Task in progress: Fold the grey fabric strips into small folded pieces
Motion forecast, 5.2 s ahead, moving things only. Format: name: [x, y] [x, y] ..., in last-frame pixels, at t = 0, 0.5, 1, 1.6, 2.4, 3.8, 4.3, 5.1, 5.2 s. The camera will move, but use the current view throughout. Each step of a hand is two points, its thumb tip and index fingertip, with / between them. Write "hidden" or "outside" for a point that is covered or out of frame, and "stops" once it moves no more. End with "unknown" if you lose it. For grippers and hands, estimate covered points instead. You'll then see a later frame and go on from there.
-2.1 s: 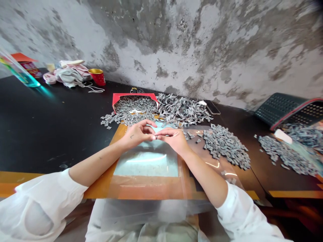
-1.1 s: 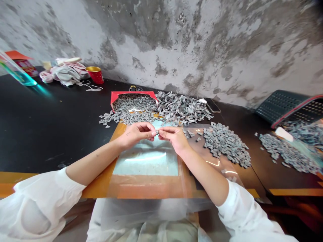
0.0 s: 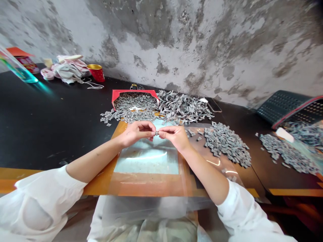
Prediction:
small grey fabric strip: hidden hidden hidden hidden hidden [163, 130] [159, 129] [156, 130] [156, 130]
left hand: [155, 134]/[155, 134] [157, 134]/[155, 135] [158, 129]/[157, 128] [159, 130]/[160, 130] [159, 131]/[156, 130] [137, 128]/[138, 125] [138, 128]/[137, 128] [139, 128]/[139, 128] [145, 130]/[146, 126]
right hand: [158, 133]/[157, 131] [158, 134]/[157, 134] [162, 129]/[166, 119] [161, 132]/[168, 128] [162, 130]/[168, 127] [164, 132]/[163, 130] [162, 130]/[159, 129] stops

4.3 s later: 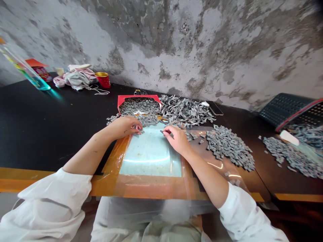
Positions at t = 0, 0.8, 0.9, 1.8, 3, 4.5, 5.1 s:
small grey fabric strip: [163, 132] [159, 133] [159, 133] [158, 138] [160, 136] [162, 135] [158, 139]
left hand: [142, 132]/[141, 131] [144, 131]/[143, 131] [149, 133]/[150, 129] [158, 138]/[152, 130] [159, 136]/[159, 133] [159, 137]/[156, 137] [158, 138]/[156, 133]
right hand: [165, 133]/[162, 132] [161, 135]/[159, 133] [161, 134]/[160, 133] [159, 140]/[163, 138] [160, 135]/[161, 130] [160, 138]/[160, 135] [158, 142]/[158, 140]

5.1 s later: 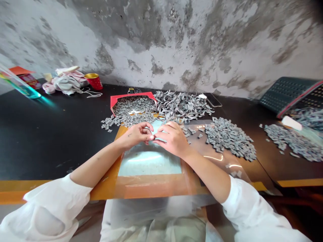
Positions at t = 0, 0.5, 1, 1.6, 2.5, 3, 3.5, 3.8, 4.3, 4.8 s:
small grey fabric strip: [155, 138] [155, 134] [157, 130] [154, 132] stops
right hand: [154, 141]/[154, 138] [156, 135]/[153, 133] [160, 130]/[158, 129] [156, 134]/[153, 133] [158, 133]/[157, 130] [158, 133]/[156, 130] [157, 134]/[155, 132] [157, 132]/[156, 131] [157, 133]/[155, 132] [156, 135]/[154, 133]

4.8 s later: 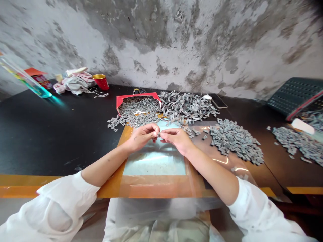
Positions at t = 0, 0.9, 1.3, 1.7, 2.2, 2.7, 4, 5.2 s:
left hand: [159, 133]/[157, 135] [158, 130]/[157, 132] [159, 131]/[158, 132] [161, 134]/[163, 129] [162, 133]/[159, 134] [162, 135]/[160, 133] [143, 126]/[143, 121] [153, 126]/[154, 124]
right hand: [161, 135]/[159, 134] [164, 133]/[167, 124] [162, 134]/[166, 126] [164, 133]/[171, 129] [165, 131]/[169, 128] [163, 132]/[168, 126] [172, 132]/[170, 129] [167, 130]/[165, 130]

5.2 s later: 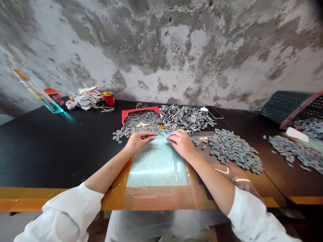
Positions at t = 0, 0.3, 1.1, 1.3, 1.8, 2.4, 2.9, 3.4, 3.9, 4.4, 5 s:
small grey fabric strip: [167, 138] [161, 144] [162, 145] [161, 148] [162, 143] [161, 143] [162, 146] [160, 147] [162, 146] stops
left hand: [156, 137]/[156, 135] [160, 145]/[159, 144] [162, 147]/[160, 144] [162, 150]/[162, 147] [162, 144]/[161, 142] [158, 144]/[158, 142] [163, 147]/[159, 144] [162, 150]/[161, 141] [164, 144]/[158, 139] [164, 144]/[158, 142] [163, 144]/[154, 140]
right hand: [169, 140]/[167, 141] [162, 145]/[162, 142] [163, 146]/[165, 138] [162, 149]/[163, 139] [163, 146]/[163, 139] [163, 146]/[164, 137] [162, 148]/[161, 141] [160, 151]/[159, 144] [162, 148]/[160, 143] [161, 146]/[161, 138] [163, 146]/[162, 139]

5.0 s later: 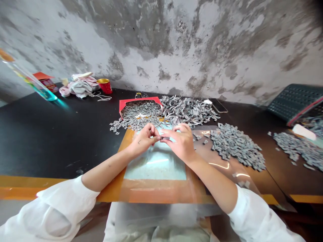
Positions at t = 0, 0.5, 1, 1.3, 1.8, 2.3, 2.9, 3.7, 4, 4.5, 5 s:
left hand: [162, 137]/[153, 133] [160, 136]/[153, 135] [157, 135]/[155, 135] [162, 139]/[162, 134] [162, 139]/[161, 136] [161, 138]/[158, 127] [162, 137]/[157, 134] [159, 134]/[160, 134] [161, 136]/[158, 136] [161, 138]/[159, 138] [162, 138]/[159, 139]
right hand: [162, 139]/[161, 131] [162, 137]/[160, 128] [163, 137]/[164, 126] [163, 135]/[168, 128] [163, 137]/[167, 130] [163, 138]/[164, 133] [164, 137]/[167, 131] [165, 135]/[167, 131] [164, 137]/[166, 132] [163, 137]/[166, 128] [163, 138]/[172, 131]

